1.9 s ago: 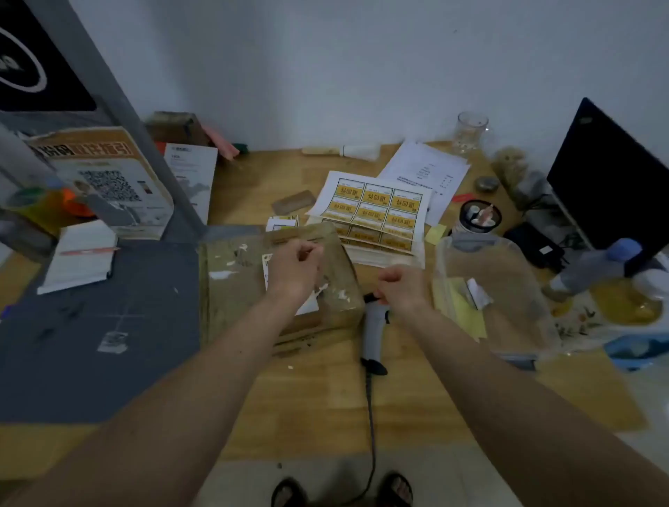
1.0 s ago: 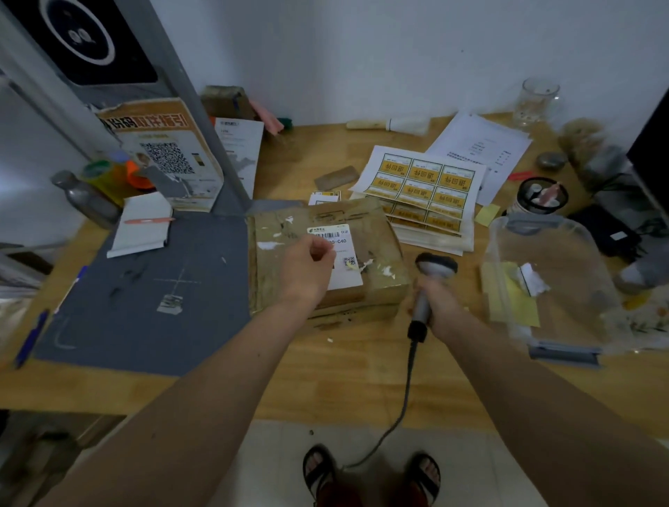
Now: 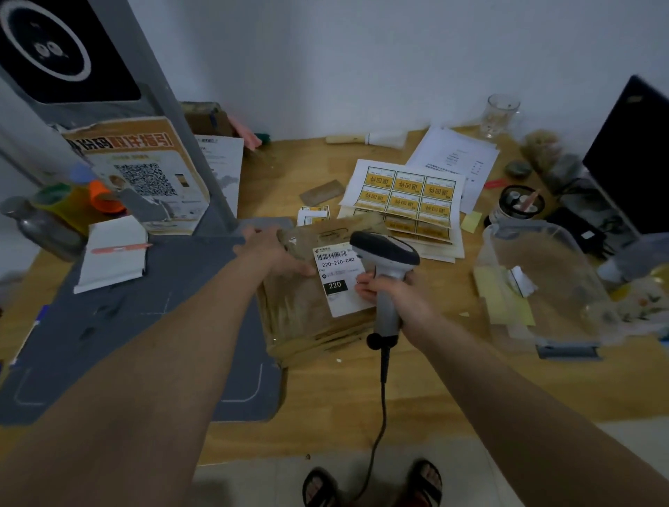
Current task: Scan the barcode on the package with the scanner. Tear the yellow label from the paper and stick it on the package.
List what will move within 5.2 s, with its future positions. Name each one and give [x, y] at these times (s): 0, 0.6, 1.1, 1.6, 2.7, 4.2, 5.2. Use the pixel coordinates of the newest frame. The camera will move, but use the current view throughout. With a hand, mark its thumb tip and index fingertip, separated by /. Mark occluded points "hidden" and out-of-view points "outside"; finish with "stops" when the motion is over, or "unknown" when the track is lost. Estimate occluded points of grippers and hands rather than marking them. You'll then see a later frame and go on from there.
brown taped package: [324, 287] [340, 308] [353, 320] [354, 318] [354, 318] [355, 286] [357, 284]
gray barcode scanner: [386, 280] [417, 299] [424, 344] [437, 365] [488, 400] [459, 285] [437, 306]
left hand: [317, 269]/[276, 231] [328, 300]/[292, 251] [331, 329]/[298, 269] [332, 340]/[296, 268] [333, 344]/[297, 271] [330, 291]/[310, 235] [361, 244]/[365, 244]
right hand: [362, 287]/[367, 277] [391, 303]/[404, 283] [398, 341]/[399, 332] [405, 354]/[408, 359] [441, 383]/[463, 413] [440, 281]/[454, 272] [446, 261]/[447, 260]

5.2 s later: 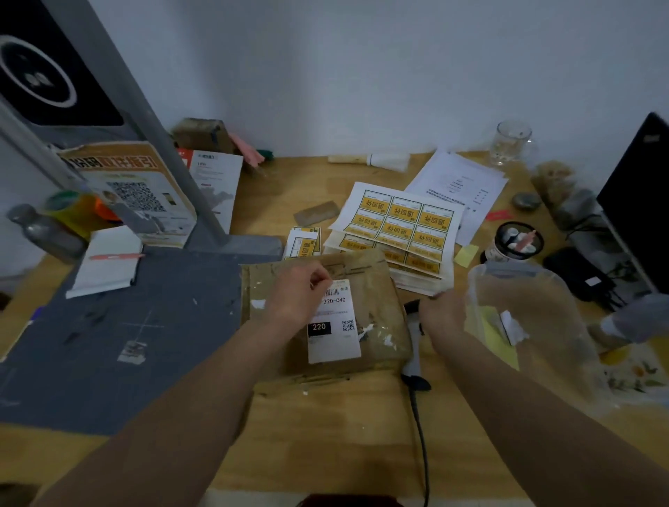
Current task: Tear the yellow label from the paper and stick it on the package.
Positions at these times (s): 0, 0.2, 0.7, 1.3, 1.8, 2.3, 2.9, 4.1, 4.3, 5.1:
yellow printed label: [302, 249] [302, 249] [302, 249] [294, 266] [280, 227] [317, 217] [345, 236] [320, 250] [334, 242] [321, 255]
left hand: [330, 280]/[332, 280] [294, 247]/[293, 248] [249, 240]/[256, 235] [261, 251]/[262, 250] [274, 225]/[272, 224] [294, 210]/[303, 208] [320, 243]/[326, 222] [331, 247]/[343, 235] [329, 245]/[340, 227] [317, 249]/[329, 215]
right hand: [425, 302]/[424, 301] [386, 253]/[381, 257] [304, 241]/[302, 234] [296, 259]/[304, 263] [288, 221]/[290, 210] [324, 224]/[330, 227] [359, 261]/[368, 269] [320, 243]/[325, 258] [325, 248]/[324, 252] [313, 256]/[319, 252]

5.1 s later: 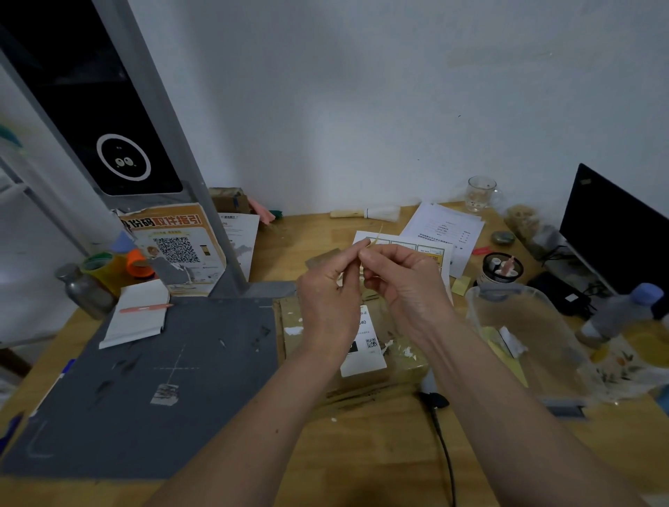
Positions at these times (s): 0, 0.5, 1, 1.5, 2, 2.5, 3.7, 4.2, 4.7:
yellow printed label: [363, 261] [362, 248] [362, 246] [357, 249] [346, 252] [334, 254] [352, 256] [351, 257] [347, 251]
left hand: [357, 260]/[365, 234] [348, 261]/[355, 234] [350, 262]/[349, 245] [350, 261]/[353, 247] [346, 266]/[354, 253] [342, 270]/[350, 256] [348, 256]/[356, 261] [351, 262]/[357, 263] [363, 269]/[359, 253]

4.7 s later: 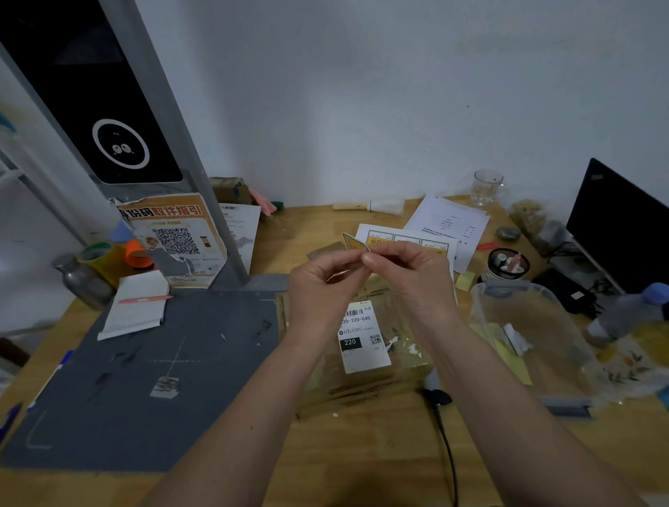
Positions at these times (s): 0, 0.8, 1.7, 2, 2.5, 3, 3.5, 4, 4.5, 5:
yellow printed label: [355, 247] [359, 247] [365, 251] [372, 254] stops
left hand: [372, 266]/[368, 248] [371, 267]/[368, 245] [372, 270]/[374, 257] [384, 275]/[384, 264] [366, 258]/[371, 245] [363, 266]/[375, 248] [362, 265]/[372, 248] [362, 265]/[369, 250] stops
right hand: [362, 258]/[368, 249] [362, 258]/[367, 250] [375, 252]/[374, 251] [380, 259]/[379, 256] [369, 265]/[368, 258] [367, 259]/[377, 250] [363, 257]/[373, 250] [366, 258]/[368, 254] stops

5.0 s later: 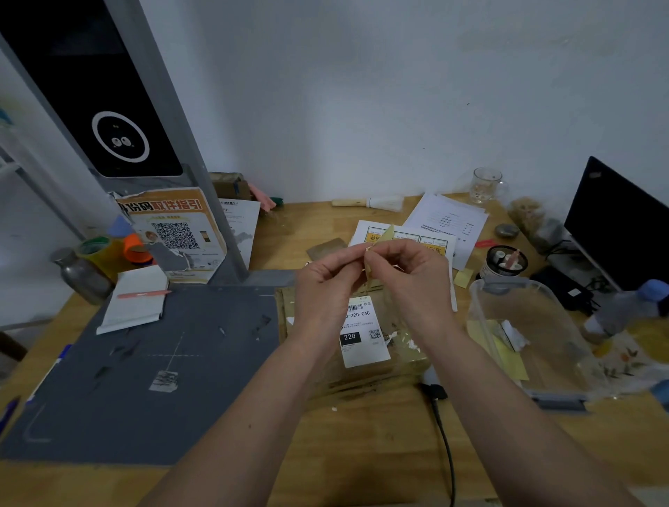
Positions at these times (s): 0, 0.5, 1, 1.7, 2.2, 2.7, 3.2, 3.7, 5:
yellow printed label: [376, 246] [378, 246] [374, 242] [352, 245] [360, 262] [358, 260] [357, 244] [353, 245] [350, 247]
pale yellow backing paper: hidden hidden hidden hidden [369, 261] [371, 257] [376, 242] [364, 241] [377, 250]
left hand: [362, 264]/[370, 249] [366, 262]/[370, 254] [362, 257]/[368, 258] [356, 257]/[364, 261] [353, 255]/[366, 259] [351, 252]/[366, 258] [328, 241]/[369, 267] [362, 259]/[367, 262] [352, 256]/[354, 263]
right hand: [365, 257]/[367, 254] [369, 262]/[368, 260] [364, 261]/[365, 261] [361, 257]/[360, 258] [368, 258]/[365, 260] [362, 262]/[365, 261] [372, 252]/[372, 257] [359, 258]/[361, 255] [385, 253]/[377, 257]

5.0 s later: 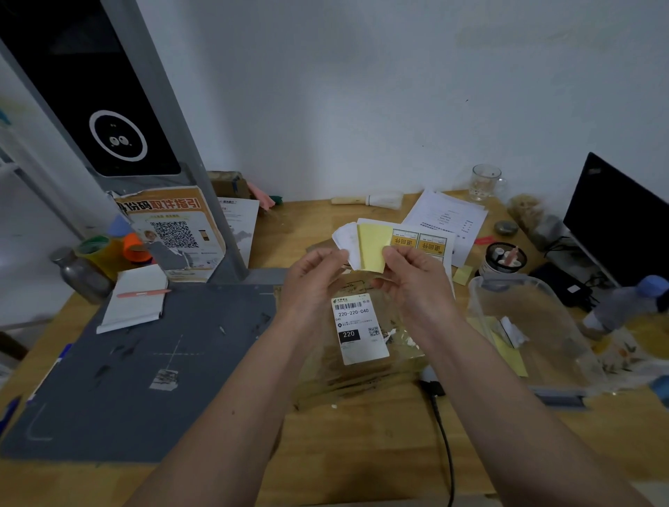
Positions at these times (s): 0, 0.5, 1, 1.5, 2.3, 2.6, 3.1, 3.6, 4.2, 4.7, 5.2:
yellow printed label: [347, 245] [346, 241] [362, 243] [374, 251] [434, 269] [460, 277] [479, 284] [484, 269] [488, 279] [490, 286] [437, 266]
pale yellow backing paper: [374, 247] [377, 245] [397, 244] [414, 250] [481, 270] [511, 284] [531, 294] [538, 287] [513, 340] [500, 343] [500, 343]
left hand: [349, 253]/[351, 260] [357, 257]/[361, 264] [353, 254]/[355, 251] [361, 261]/[360, 247] [412, 281]/[415, 262] [441, 286]/[438, 264] [457, 286]/[453, 267] [469, 277]/[454, 256] [475, 286]/[458, 278] [476, 290]/[457, 283] [421, 276]/[401, 260]
right hand: [383, 250]/[374, 254] [383, 253]/[378, 255] [412, 253]/[403, 256] [435, 256]/[428, 256] [509, 278]/[503, 278] [543, 289]/[538, 291] [563, 295]/[559, 297] [570, 295]/[566, 296] [529, 342]/[532, 345] [534, 339]/[531, 342] [436, 285]/[439, 279]

